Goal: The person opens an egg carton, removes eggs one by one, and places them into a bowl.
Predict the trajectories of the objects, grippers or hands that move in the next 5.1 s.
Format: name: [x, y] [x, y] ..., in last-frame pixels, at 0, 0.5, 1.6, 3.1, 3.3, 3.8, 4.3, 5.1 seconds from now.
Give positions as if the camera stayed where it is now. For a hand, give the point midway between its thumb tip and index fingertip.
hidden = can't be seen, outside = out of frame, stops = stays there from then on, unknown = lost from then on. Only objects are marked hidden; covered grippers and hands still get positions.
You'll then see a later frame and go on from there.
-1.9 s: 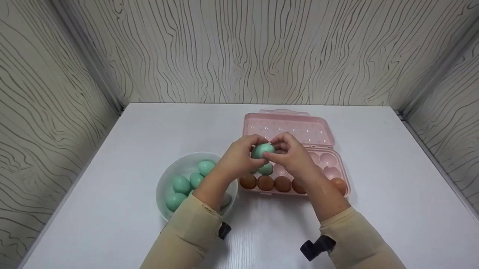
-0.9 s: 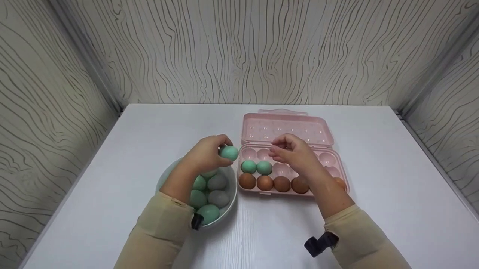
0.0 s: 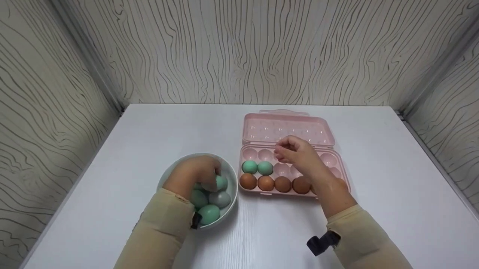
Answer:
mint green egg: [219, 183] [210, 186] [207, 186] hidden [205, 185] stops
left hand: [221, 190] [214, 194] [219, 185] [269, 159] [273, 161] [274, 169] [273, 171] [278, 166]
right hand: [281, 153] [281, 154] [285, 153] [349, 168] [348, 172] [348, 178] stops

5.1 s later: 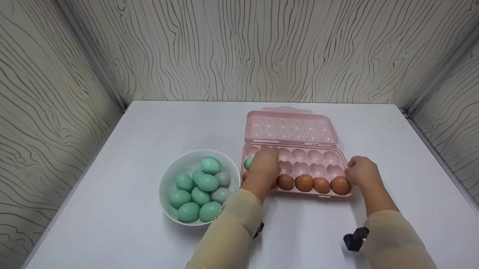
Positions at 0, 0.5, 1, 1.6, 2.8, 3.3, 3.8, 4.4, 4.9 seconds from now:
mint green egg: hidden [278, 152] [263, 138] [234, 142] [195, 163] [193, 167] stops
left hand: [281, 164] [286, 159] [271, 143] [243, 148] [200, 166] [197, 172] [195, 164] [217, 151] [246, 146]

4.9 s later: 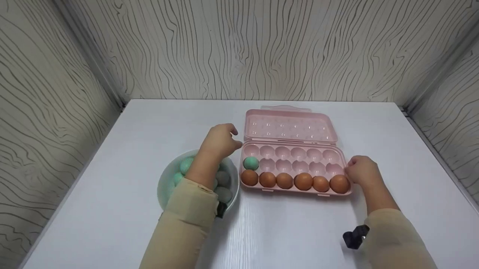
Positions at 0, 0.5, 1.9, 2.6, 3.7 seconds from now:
mint green egg: [251, 163] [251, 163] hidden hidden [229, 152]
left hand: [244, 145] [262, 153] [261, 164] [273, 163] [237, 157]

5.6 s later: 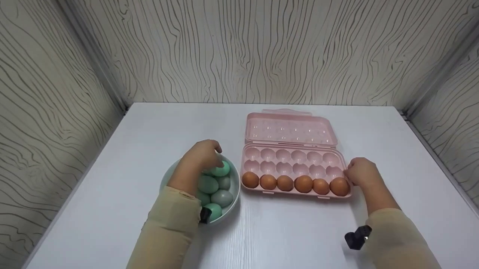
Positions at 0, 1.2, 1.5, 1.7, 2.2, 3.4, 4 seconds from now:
brown egg: [340, 187] [337, 187] [336, 188] [337, 188] [339, 184] [294, 154] [281, 153]
left hand: [229, 164] [253, 161] [254, 161] [254, 161] [254, 160] [278, 159] [289, 160]
right hand: [353, 180] [341, 189] [339, 190] [339, 191] [340, 185] [297, 158] [285, 156]

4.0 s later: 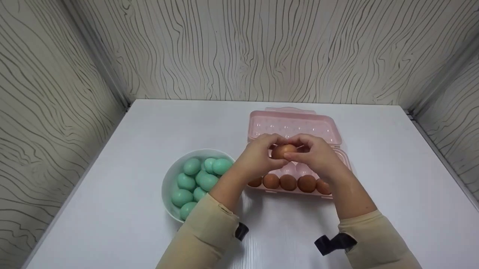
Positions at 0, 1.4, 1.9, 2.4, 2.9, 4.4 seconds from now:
brown egg: [284, 152] [241, 153] [235, 170] [234, 179] hidden [227, 179]
left hand: [293, 160] [252, 161] [242, 177] [238, 186] [236, 189] [254, 161]
right hand: [289, 155] [298, 153] [301, 152] [303, 152] [303, 151] [310, 152]

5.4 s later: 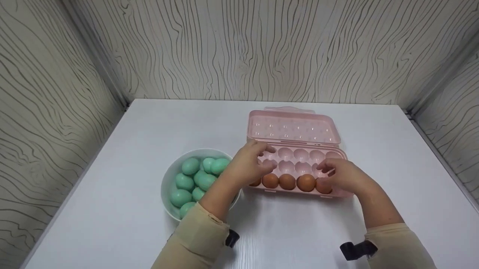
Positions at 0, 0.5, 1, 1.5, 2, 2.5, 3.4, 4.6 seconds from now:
brown egg: [324, 185] [322, 184] [323, 183] [320, 166] [300, 162] [288, 162] [274, 155] [202, 146]
left hand: [280, 164] [282, 166] [282, 165] [284, 167] [296, 168] [297, 169] [285, 162] [212, 154]
right hand: [322, 182] [323, 190] [325, 188] [324, 171] [305, 167] [294, 167] [293, 161] [299, 159]

